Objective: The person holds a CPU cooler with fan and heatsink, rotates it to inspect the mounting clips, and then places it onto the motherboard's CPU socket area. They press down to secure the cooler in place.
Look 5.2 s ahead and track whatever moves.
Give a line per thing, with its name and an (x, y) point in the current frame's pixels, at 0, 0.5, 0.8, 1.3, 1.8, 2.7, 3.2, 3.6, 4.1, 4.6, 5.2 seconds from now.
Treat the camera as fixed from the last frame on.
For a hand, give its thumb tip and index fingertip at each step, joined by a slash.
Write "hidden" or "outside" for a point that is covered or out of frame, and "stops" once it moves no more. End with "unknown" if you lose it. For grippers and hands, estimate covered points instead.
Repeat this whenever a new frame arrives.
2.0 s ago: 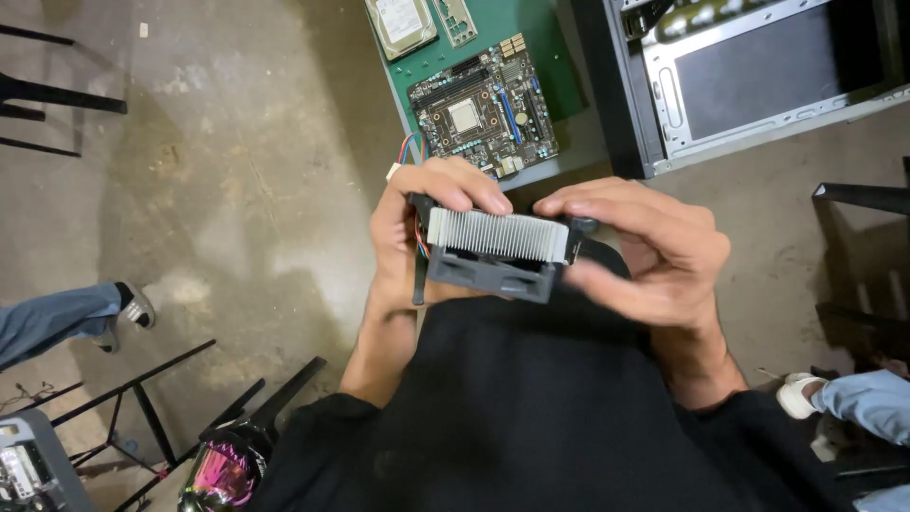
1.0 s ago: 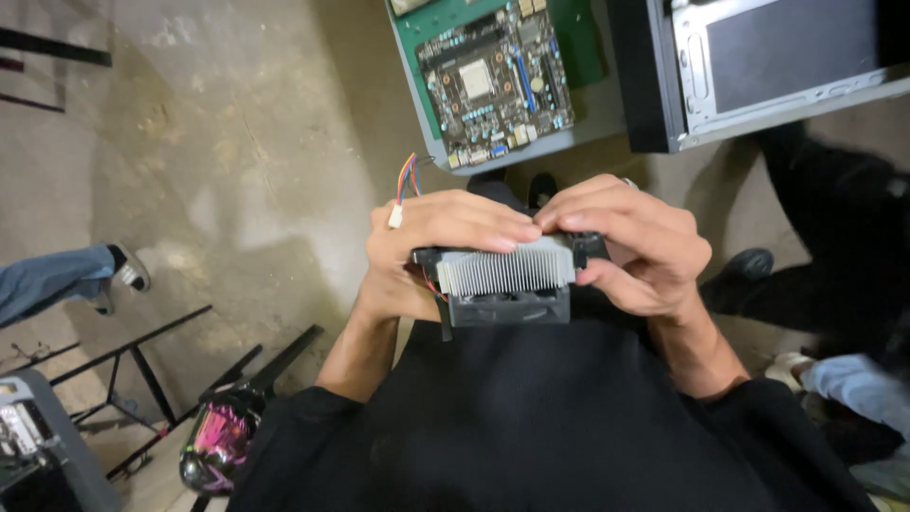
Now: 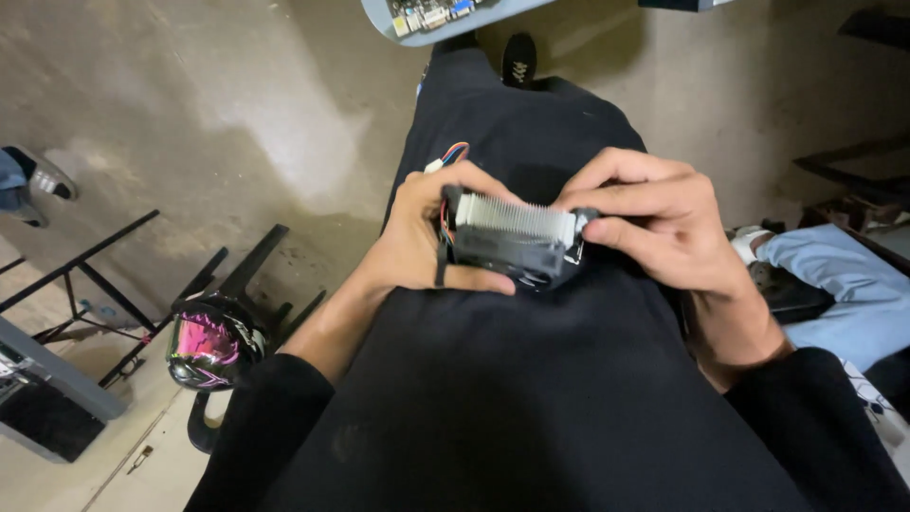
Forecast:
CPU cooler with black fan and aluminium heatsink: (512, 238) (505, 223) (500, 211) (482, 177) (490, 156) (566, 133) (566, 132) (520, 133) (530, 160) (565, 154) (526, 119)
black plastic cooler mounting bracket: (584, 220) (570, 210) (567, 198) (542, 184) (556, 167) hidden hidden (603, 169) (609, 192) (655, 176) (618, 137)
left hand: (515, 289)/(511, 209) (509, 263)/(516, 186) (485, 217)/(506, 143) (439, 137)/(480, 108) (442, 111)/(508, 136) (462, 144)/(520, 104) (450, 145)/(533, 141) (420, 116)/(529, 148) (422, 151)/(488, 110) (497, 223)/(443, 101) (482, 180)/(455, 106)
right hand: (584, 227)/(557, 206) (570, 202)/(548, 191) (571, 181)/(551, 172) (512, 250)/(546, 131) (517, 235)/(565, 92) (602, 120)/(626, 92) (605, 162)/(624, 111) (579, 183)/(598, 149) (575, 188)/(597, 116) (615, 185)/(638, 109) (589, 165)/(614, 115)

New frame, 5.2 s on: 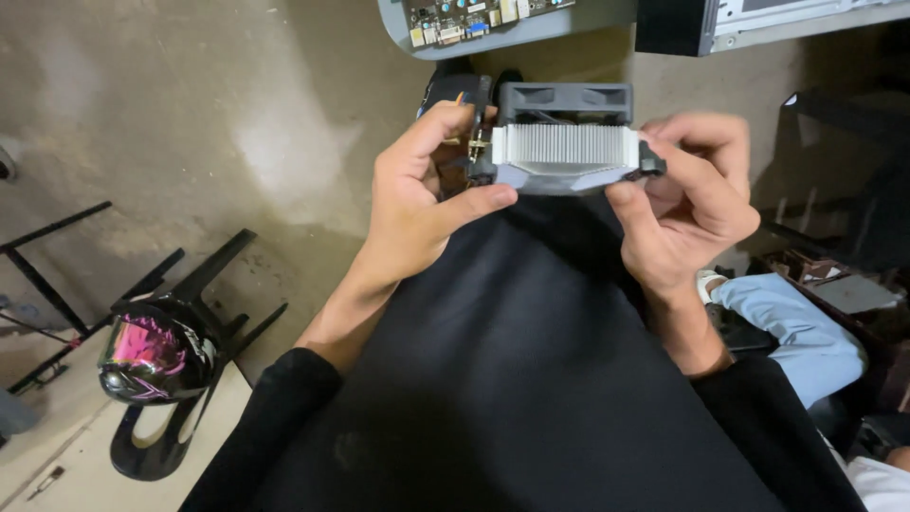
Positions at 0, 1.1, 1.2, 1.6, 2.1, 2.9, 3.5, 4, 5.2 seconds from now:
CPU cooler with black fan and aluminium heatsink: (564, 137) (557, 186) (562, 188) (559, 196) (539, 217) (547, 202) (524, 168) (541, 183) (493, 160)
black plastic cooler mounting bracket: (650, 161) (634, 223) (641, 225) (639, 231) (632, 243) (626, 218) (598, 161) (576, 117) (561, 138)
left hand: (515, 189)/(496, 118) (515, 233)/(492, 139) (519, 234)/(493, 143) (517, 246)/(491, 152) (500, 228)/(479, 187) (510, 242)/(478, 163) (470, 198)/(468, 181) (502, 206)/(513, 212) (476, 186)/(445, 86)
right hand: (621, 183)/(646, 141) (599, 229)/(642, 212) (609, 230)/(653, 213) (603, 229)/(652, 220) (622, 285)/(646, 237) (618, 205)/(637, 212) (623, 178)/(598, 156) (565, 188)/(586, 125) (565, 172)/(578, 129)

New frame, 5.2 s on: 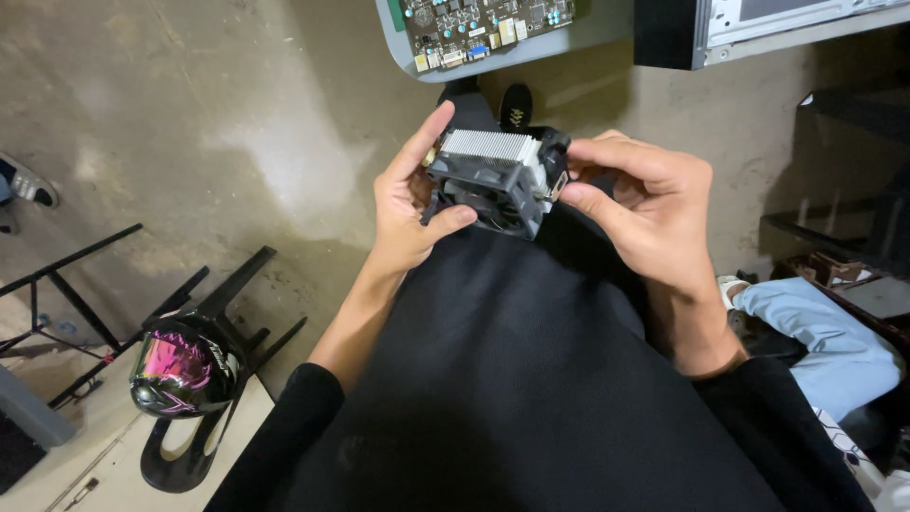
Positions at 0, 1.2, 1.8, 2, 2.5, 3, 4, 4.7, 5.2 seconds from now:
CPU cooler with black fan and aluminium heatsink: (491, 181) outside outside outside outside outside outside outside outside
black plastic cooler mounting bracket: (555, 158) outside outside outside outside outside stops
left hand: (475, 206)/(443, 113) outside outside outside outside outside outside (460, 7)/outside (456, 7)/outside
right hand: (560, 190)/(571, 150) outside outside outside outside outside outside outside outside

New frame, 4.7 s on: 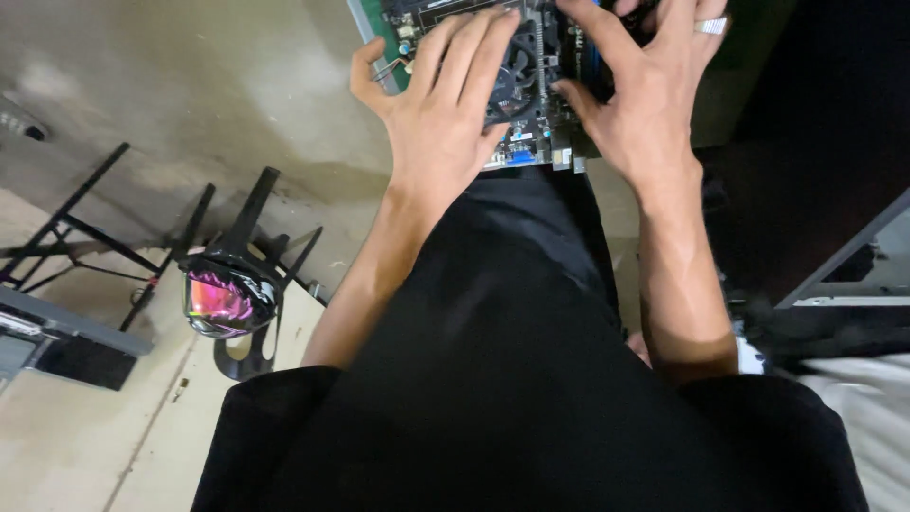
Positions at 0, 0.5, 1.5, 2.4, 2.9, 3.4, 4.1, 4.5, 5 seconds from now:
CPU cooler with black fan and aluminium heatsink: (512, 74) (509, 69) (524, 246) (560, 400) outside outside outside outside outside
black plastic cooler mounting bracket: (567, 50) (565, 47) (616, 230) (667, 397) outside outside outside outside outside
left hand: (497, 109)/(507, 14) (492, 111)/(507, 13) (549, 273)/(568, 267) (540, 450)/(567, 482) outside outside outside outside outside
right hand: (563, 70)/outside (567, 70)/outside (608, 244)/(638, 221) (682, 409)/(690, 368) outside outside outside outside outside

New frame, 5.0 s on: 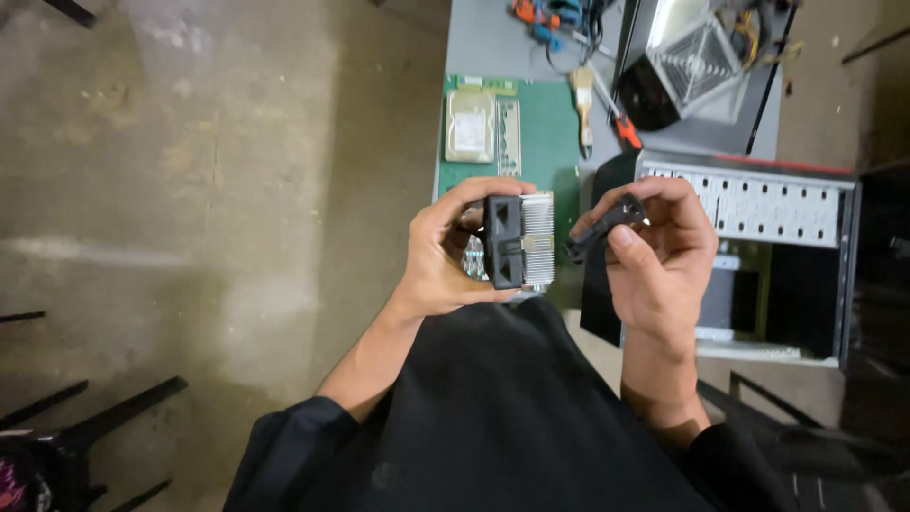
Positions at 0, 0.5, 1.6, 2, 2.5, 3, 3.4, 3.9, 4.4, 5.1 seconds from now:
CPU cooler with black fan and aluminium heatsink: (516, 240) (500, 217) (507, 220) (503, 222) (517, 217) (505, 191) (511, 179) (516, 172) (520, 193) (531, 203)
black plastic cooler mounting bracket: (603, 228) (582, 180) (568, 186) (576, 185) (601, 179) (580, 179) (577, 171) (580, 165) (591, 185) (602, 190)
left hand: (529, 284)/(517, 193) (530, 262)/(491, 166) (540, 244)/(507, 171) (542, 239)/(511, 172) (549, 240)/(523, 168) (531, 199)/(517, 138) (535, 180)/(523, 121) (541, 173)/(524, 117) (493, 179)/(530, 148) (505, 177)/(536, 155)
right hand: (616, 228)/(630, 198) (588, 207)/(610, 186) (557, 218)/(580, 170) (558, 218)/(596, 171) (596, 188)/(583, 165) (588, 158)/(579, 136) (583, 181)/(588, 126) (580, 176)/(598, 115) (588, 196)/(613, 141) (598, 202)/(631, 147)

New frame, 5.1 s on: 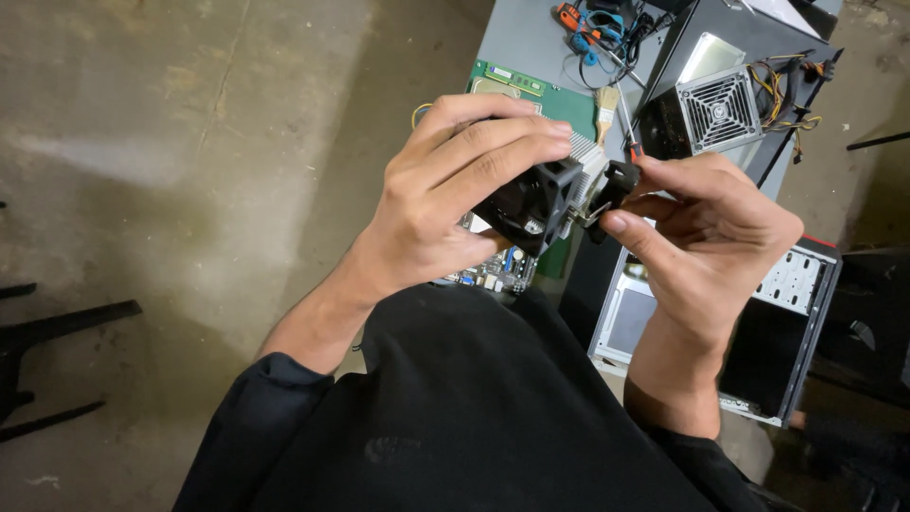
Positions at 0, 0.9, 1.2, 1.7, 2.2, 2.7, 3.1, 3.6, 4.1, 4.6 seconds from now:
CPU cooler with black fan and aluminium heatsink: (540, 192) (535, 199) (536, 206) (534, 209) (538, 211) (531, 214) (525, 211) (522, 235) (508, 249) (525, 253)
black plastic cooler mounting bracket: (610, 199) (608, 204) (608, 212) (604, 211) (598, 214) (600, 214) (594, 212) (612, 258) (606, 271) (609, 283)
left hand: (520, 161)/(558, 142) (525, 168)/(554, 152) (495, 178)/(553, 158) (538, 178)/(559, 161) (523, 170)/(558, 163) (529, 187)/(551, 169) (532, 189)/(546, 173) (543, 244)/(546, 257) (539, 280)/(540, 285) (552, 268)/(546, 278)
right hand: (602, 210)/(648, 163) (608, 215)/(645, 167) (607, 226)/(645, 177) (604, 225)/(620, 180) (598, 231)/(622, 179) (584, 237)/(619, 179) (575, 237)/(605, 182) (592, 260)/(601, 229) (548, 313)/(589, 242) (589, 300)/(590, 256)

